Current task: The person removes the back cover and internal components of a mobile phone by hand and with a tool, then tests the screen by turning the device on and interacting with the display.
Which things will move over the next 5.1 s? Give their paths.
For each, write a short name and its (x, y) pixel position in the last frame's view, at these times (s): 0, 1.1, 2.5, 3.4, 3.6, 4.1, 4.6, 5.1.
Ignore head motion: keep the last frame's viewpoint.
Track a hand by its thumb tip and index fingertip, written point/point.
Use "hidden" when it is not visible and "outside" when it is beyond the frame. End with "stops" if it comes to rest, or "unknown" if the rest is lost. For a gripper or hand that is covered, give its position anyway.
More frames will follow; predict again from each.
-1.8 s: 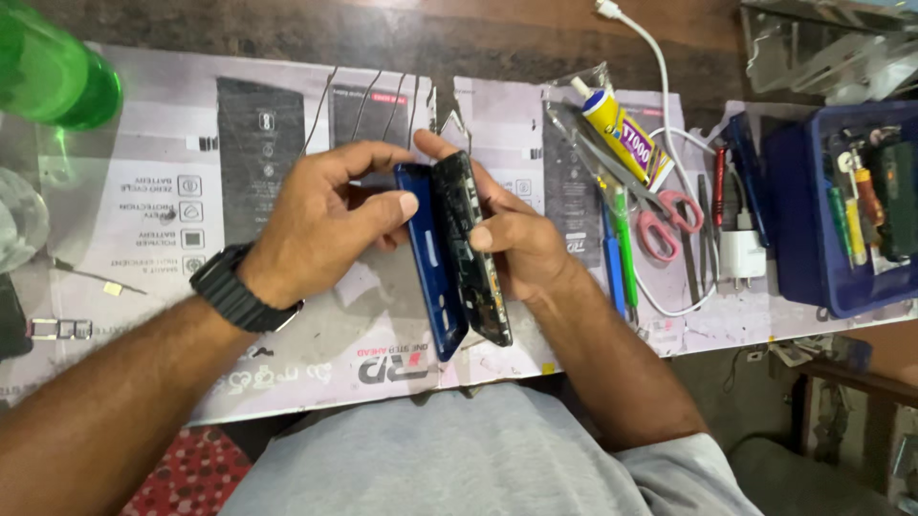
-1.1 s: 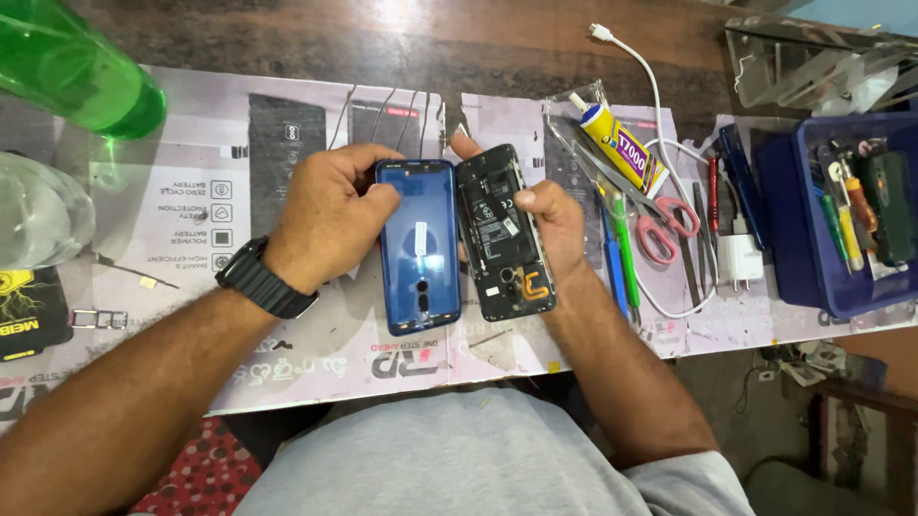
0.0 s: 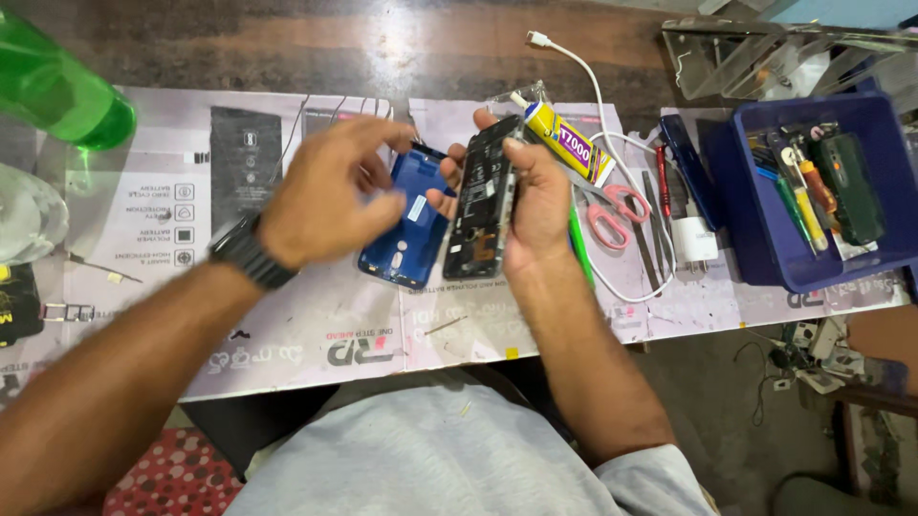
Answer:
black smartphone body: (482, 201) (353, 148) (334, 187) stops
left hand: (394, 197)/(410, 130) (330, 145)/(338, 123) (329, 177)/(355, 140) (334, 179)/(354, 148) (334, 182)/(353, 149) (335, 181)/(359, 146) stops
right hand: (513, 143)/(480, 115) (405, 224)/(403, 200) (380, 186)/(373, 178) (377, 196)/(374, 183) (379, 196)/(377, 186) stops

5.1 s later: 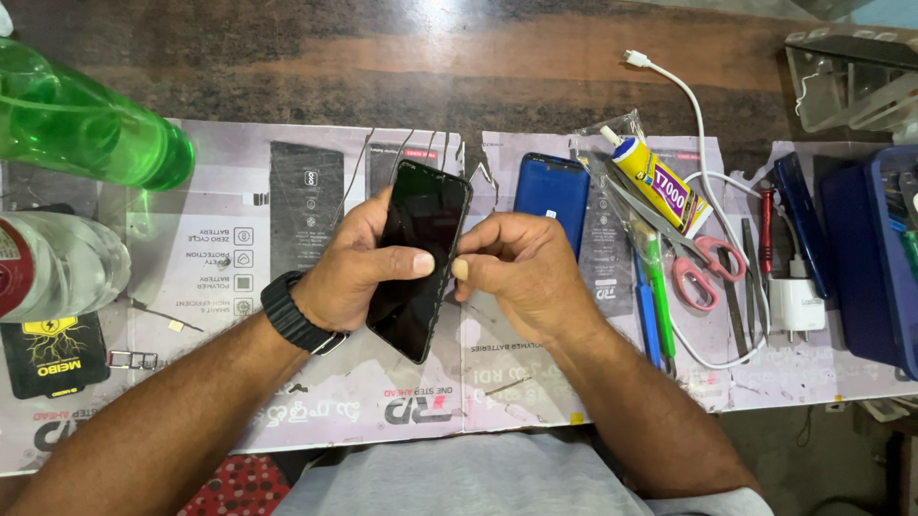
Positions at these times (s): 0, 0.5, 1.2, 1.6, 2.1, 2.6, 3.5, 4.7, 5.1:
black smartphone body: (419, 259) (419, 259) (420, 259) (420, 259) (422, 261) (426, 235) (431, 224) (416, 230) (402, 218)
blue phone back cover: (552, 202) (552, 202) (552, 202) (552, 202) (552, 202) (552, 202) (552, 202) (552, 230) (554, 223)
left hand: (425, 259)/(444, 207) (424, 258)/(444, 206) (425, 258)/(444, 209) (427, 257)/(445, 206) (429, 260)/(448, 211) (370, 186)/(433, 181) (378, 192)/(430, 186) (392, 201)/(425, 175) (369, 182)/(410, 164)
right hand: (459, 267)/(461, 258) (459, 266)/(460, 257) (461, 264)/(463, 257) (461, 262)/(464, 256) (464, 265)/(463, 255) (471, 250)/(469, 235) (475, 235)/(467, 220) (532, 267)/(601, 181) (610, 249)/(616, 217)

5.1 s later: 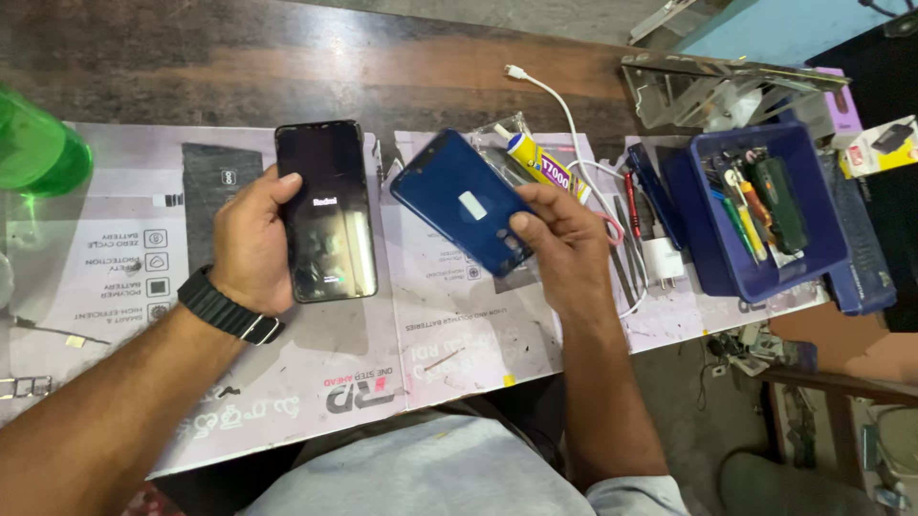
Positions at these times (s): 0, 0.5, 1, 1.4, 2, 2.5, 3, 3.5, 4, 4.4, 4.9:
black smartphone body: (326, 211) (333, 216) (339, 219) (336, 219) (335, 221) (337, 225) (334, 218) (333, 220) (328, 243) (335, 249) (354, 261)
blue phone back cover: (466, 204) (495, 236) (458, 222) (449, 226) (420, 211) (430, 252) stops
left hand: (290, 177)/(328, 159) (300, 179)/(338, 157) (311, 188)/(347, 172) (312, 194)/(344, 168) (311, 200)/(341, 171) (332, 221)/(348, 180) (338, 212)/(347, 174) (351, 215)/(347, 174) (344, 236)/(303, 162) (334, 221)/(322, 176) (363, 232)/(327, 197)
right hand: (515, 219)/(516, 192) (518, 204)/(527, 216) (506, 220)/(492, 204) (461, 232)/(495, 139) (421, 235)/(425, 172) (424, 183)/(423, 177) (438, 163)/(442, 154) (412, 206)/(420, 194) (411, 182)/(422, 174) stops

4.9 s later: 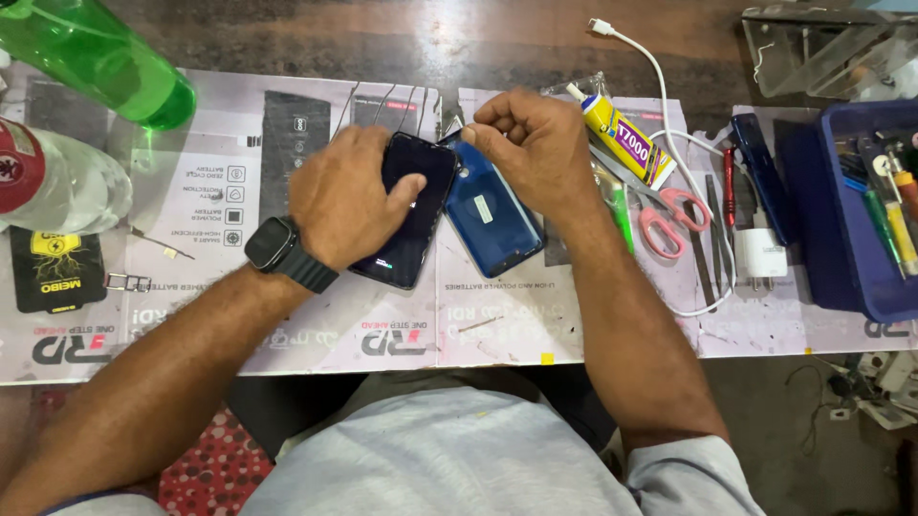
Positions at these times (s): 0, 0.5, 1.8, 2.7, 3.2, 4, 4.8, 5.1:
black smartphone body: (406, 209) (404, 220) (404, 220) (404, 220) (404, 220) (409, 216) (411, 191) (422, 180)
left hand: (416, 180)/(386, 142) (424, 141)/(414, 145) (419, 154)/(416, 160) (345, 118)/(353, 115) (377, 161)/(369, 147) (401, 191)/(386, 191) (396, 176)/(393, 175) (398, 161)/(405, 146)
right hand: (471, 129)/(480, 124) (433, 179)/(432, 140) (419, 181)/(420, 159) (490, 176)/(493, 141) (499, 177)/(499, 135) (457, 222)/(461, 157) (516, 177)/(514, 136) (500, 132)/(506, 102)

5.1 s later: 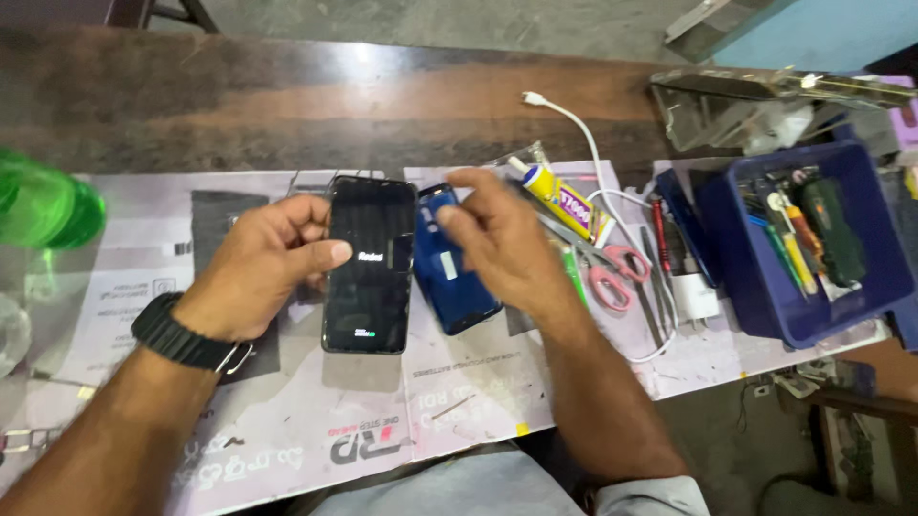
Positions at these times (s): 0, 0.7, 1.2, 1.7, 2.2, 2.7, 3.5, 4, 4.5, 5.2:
black smartphone body: (369, 265) (369, 272) (359, 295) (351, 302) (337, 293) (337, 285) (336, 264) (333, 268) (336, 266) (352, 267)
left hand: (343, 252)/(348, 234) (342, 268)/(363, 246) (341, 292)/(371, 247) (332, 297)/(366, 256) (329, 286)/(361, 245) (324, 284)/(357, 236) (316, 276)/(341, 227) (316, 281)/(349, 230) (319, 274)/(347, 225) (337, 275)/(364, 219)
right hand: (444, 215)/(446, 183) (414, 229)/(390, 208) (398, 285)/(383, 215) (389, 292)/(374, 224) (489, 168)/(502, 146) (442, 196)/(449, 184) (425, 204)/(428, 188) (412, 219)/(421, 201) (420, 210)/(425, 200) (435, 201)/(431, 192)

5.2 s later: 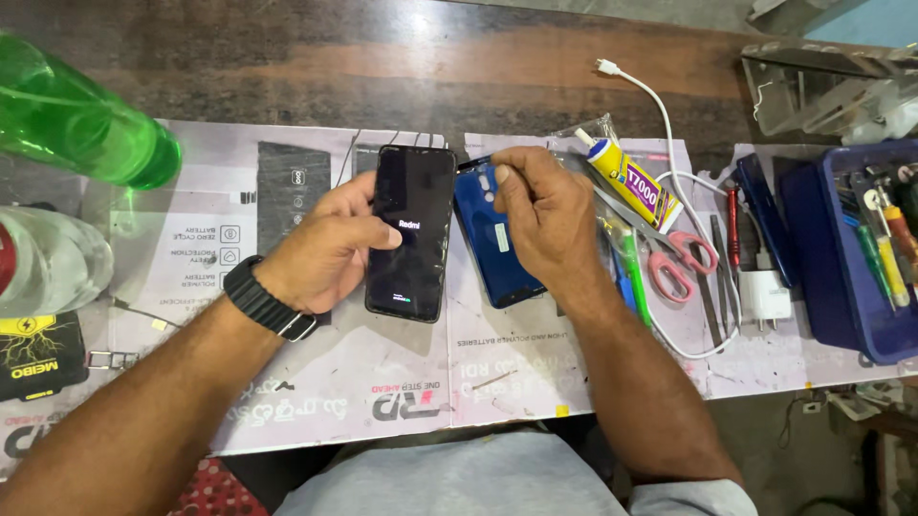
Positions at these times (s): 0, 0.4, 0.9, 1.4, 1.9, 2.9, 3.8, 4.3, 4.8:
left hand: (395, 240)/(426, 184) (373, 183)/(420, 178) (374, 181)/(420, 182) (374, 181)/(418, 178) (378, 183)/(423, 188) (382, 186)/(418, 183) (386, 193)/(420, 184) (388, 195)/(422, 186) (394, 195)/(424, 196)
right hand: (502, 170)/(498, 160) (495, 172)/(490, 163) (502, 165)/(497, 160) (567, 135)/(557, 123) (557, 140)/(548, 131) (552, 139)/(541, 135) (531, 148)/(527, 144) (528, 148)/(519, 146) (526, 151)/(519, 146)

